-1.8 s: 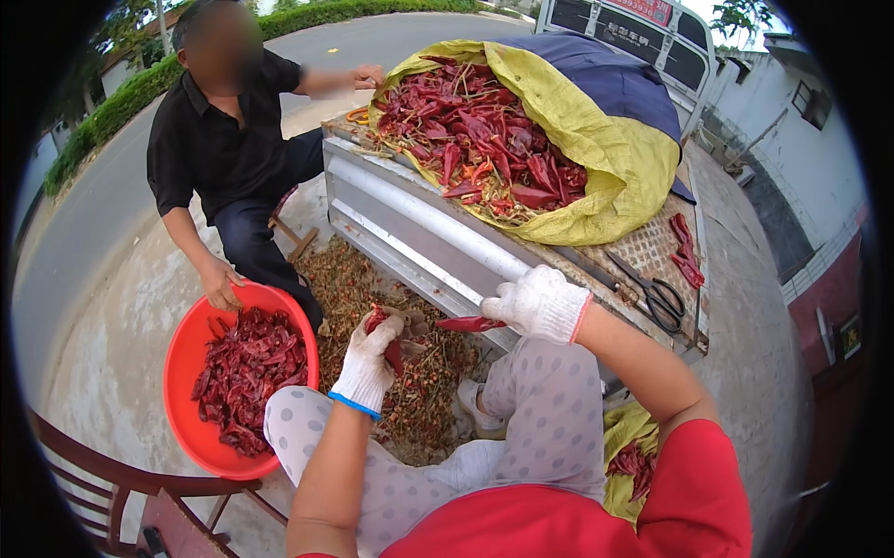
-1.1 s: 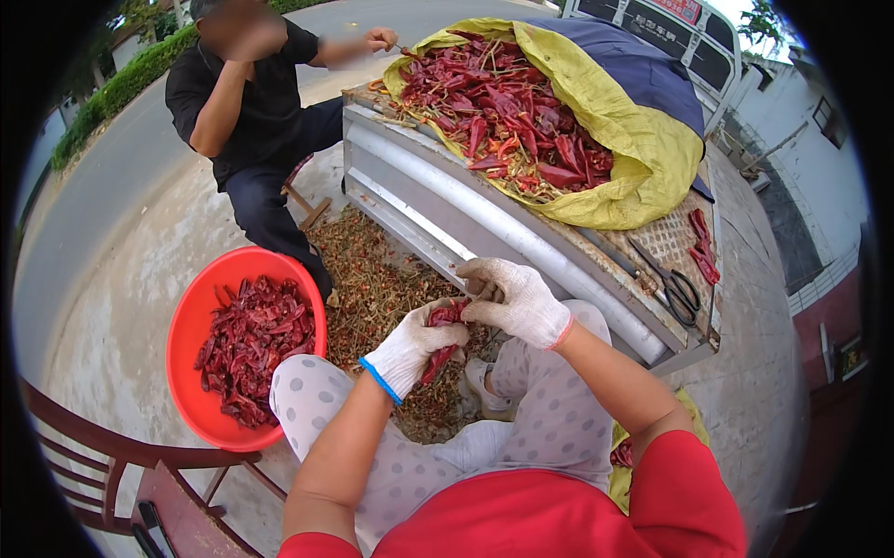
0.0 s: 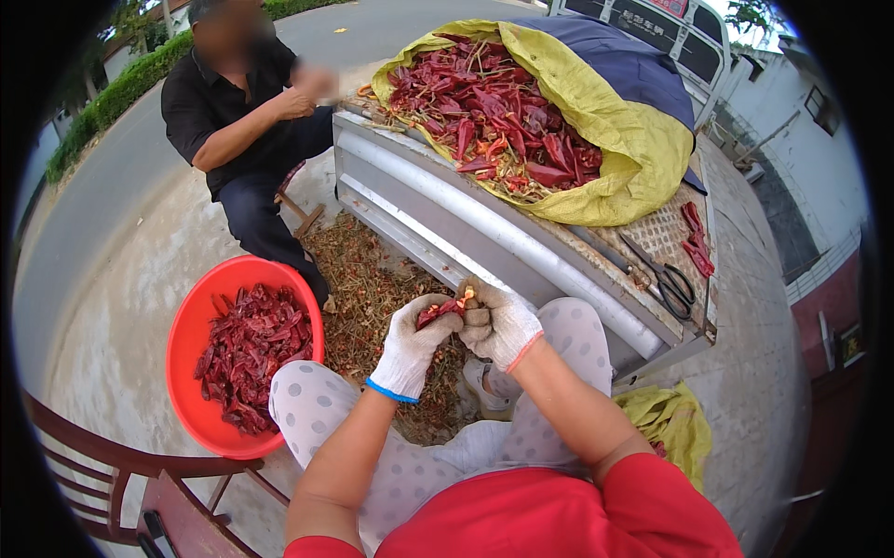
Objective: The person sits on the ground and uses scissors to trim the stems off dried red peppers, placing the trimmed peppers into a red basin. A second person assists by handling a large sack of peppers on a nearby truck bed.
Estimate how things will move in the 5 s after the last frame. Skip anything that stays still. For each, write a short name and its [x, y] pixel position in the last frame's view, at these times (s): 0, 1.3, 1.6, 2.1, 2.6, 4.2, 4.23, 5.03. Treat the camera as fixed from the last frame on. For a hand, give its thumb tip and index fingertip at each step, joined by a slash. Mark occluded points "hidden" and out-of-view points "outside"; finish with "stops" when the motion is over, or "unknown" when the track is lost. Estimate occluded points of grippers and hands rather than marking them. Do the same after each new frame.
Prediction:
small bunch of dried red peppers: [434, 314] [420, 332] [385, 301] hidden hidden hidden hidden hidden
long dried red pepper: [458, 304] [453, 317] [411, 309] hidden hidden hidden hidden hidden
broad dried red pepper: hidden hidden hidden hidden [525, 150] [450, 307] [452, 307] [440, 306]
slender dried red pepper: hidden hidden hidden hidden hidden [479, 301] [480, 302] [494, 262]
left hand: [453, 322]/[451, 306] [435, 324]/[439, 308] [399, 301]/[391, 283] [260, 303]/[292, 296] [412, 291]/[409, 270] [460, 325]/[464, 317] [460, 326]/[465, 317] [458, 322]/[457, 308]
right hand: [476, 278]/[469, 281] [478, 333]/[463, 324] [482, 314]/[472, 301] [558, 175]/[573, 163] [535, 180]/[546, 176] [460, 279]/[455, 289] [460, 279]/[456, 289] [476, 268]/[478, 271]

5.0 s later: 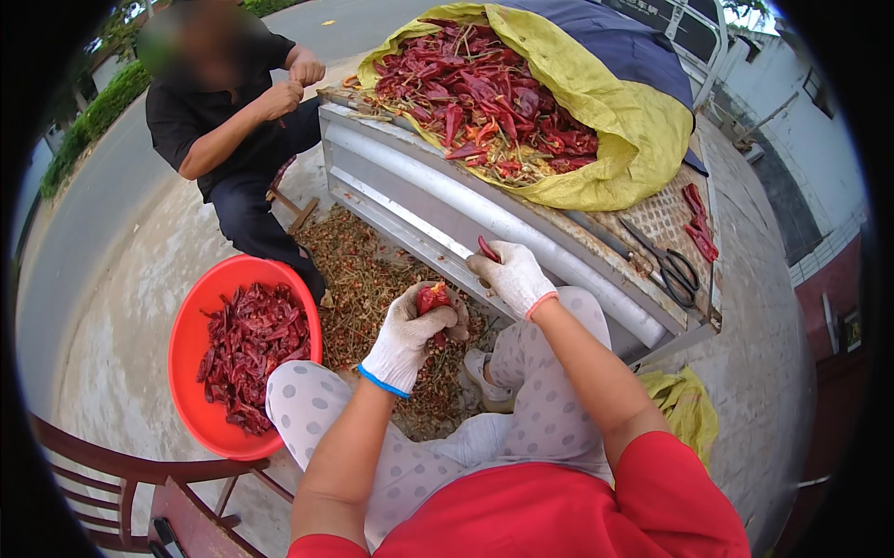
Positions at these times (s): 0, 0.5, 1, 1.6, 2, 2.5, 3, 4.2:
black-handled scissors: [668, 264] [668, 264] [668, 264] [668, 264] [664, 268] [532, 373] [531, 368] [492, 360]
slender dried red pepper: [489, 251] [494, 247] [448, 293] [447, 301] [446, 299] [446, 312] [446, 312] [438, 329]
left hand: [452, 317]/[451, 301] [448, 311]/[445, 298] [466, 314]/[437, 272] [456, 317]/[449, 293] [458, 317]/[445, 291] [453, 332]/[448, 300] [446, 336]/[450, 301] [442, 314]/[442, 294]
right hand: [470, 258]/[473, 261] [507, 228]/[490, 233] [465, 285]/[453, 280] [642, 269]/[647, 247] [682, 286]/[686, 271] [560, 392]/[546, 405] [568, 343]/[547, 388] [535, 364]/[500, 393]

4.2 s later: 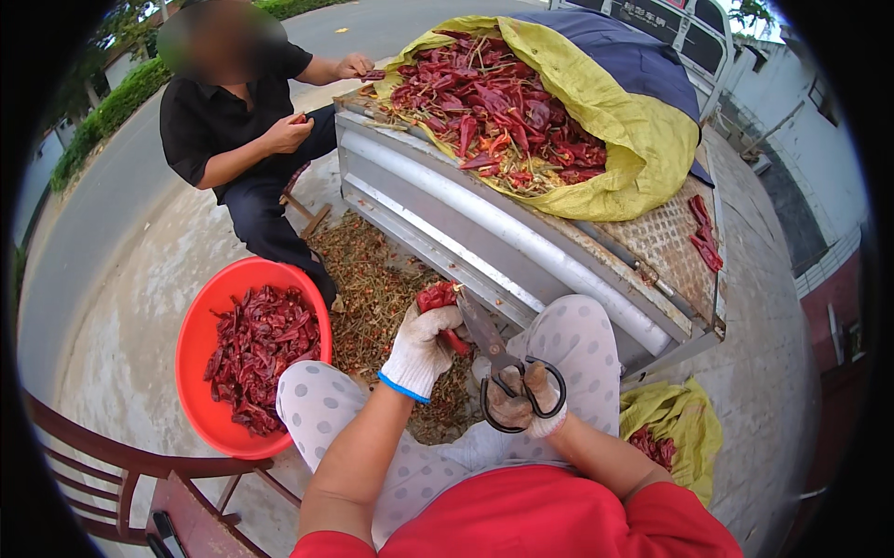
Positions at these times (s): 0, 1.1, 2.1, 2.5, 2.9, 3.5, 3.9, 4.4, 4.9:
black-handled scissors: [503, 363] [509, 358] [516, 329] [544, 348] [658, 263] [669, 266] stops
broad dried red pepper: [436, 297] [439, 295] [451, 316] [457, 315] [457, 319] [447, 310] [442, 304] [427, 296] [436, 296]
slender dried red pepper: [451, 332] [445, 333] [449, 355] [457, 352] [459, 354] [454, 343] [450, 335] stops
small red pepper piece: hidden hidden hidden hidden hidden hidden hidden [490, 274] [458, 289]
left hand: [456, 318]/[456, 299] [458, 302]/[457, 305] [464, 340]/[478, 321] [461, 330]/[465, 339] [471, 348]/[470, 335] [465, 333]/[463, 316] [462, 327]/[467, 305] [449, 314]/[455, 292] [461, 312]/[457, 297]
right hand: [545, 368]/[510, 396] [540, 359]/[509, 390] [532, 363]/[539, 320] [535, 370]/[546, 365] [665, 280]/[679, 270] [583, 179]/[583, 166] [608, 134]/[608, 133] [500, 265]/[497, 261] [463, 294]/[465, 288]

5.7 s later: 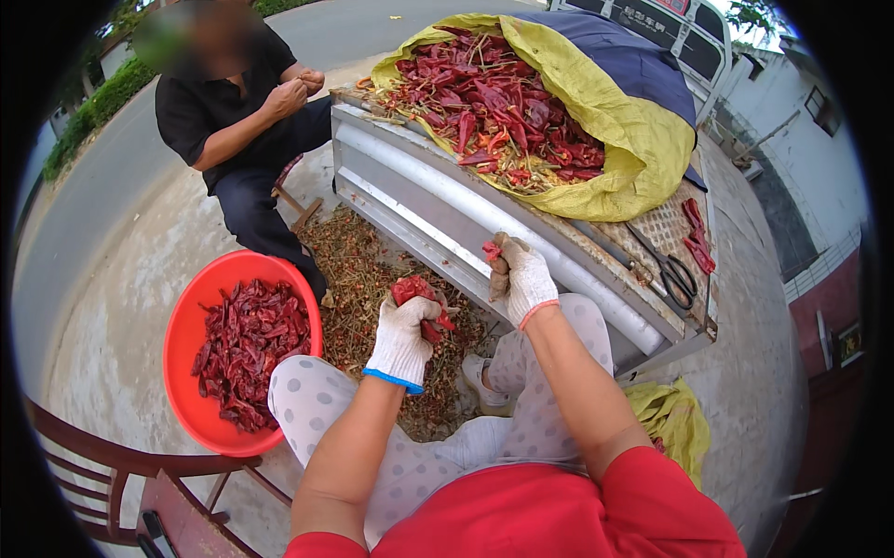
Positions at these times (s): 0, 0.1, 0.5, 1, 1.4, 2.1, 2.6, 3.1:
broad dried red pepper: [411, 293] [403, 289] [391, 283] [413, 294] [504, 330] hidden hidden hidden
slender dried red pepper: [430, 328] [424, 324] [414, 315] hidden hidden hidden hidden hidden
small red pepper piece: [492, 251] [466, 274] hidden hidden hidden hidden hidden hidden
left hand: [431, 310]/[424, 291] [425, 306]/[419, 288] [406, 293]/[402, 280] [421, 312]/[433, 304] [463, 369]/[480, 319] [482, 336]/[494, 315] [454, 312]/[462, 296] [465, 323]/[446, 265]
right hand: [490, 246]/[482, 254] [481, 258]/[474, 264] [477, 287]/[473, 275] [417, 341]/[440, 278] [495, 355]/[509, 304] [679, 325]/[680, 316] [606, 164]/[605, 155] [563, 231]/[554, 205]

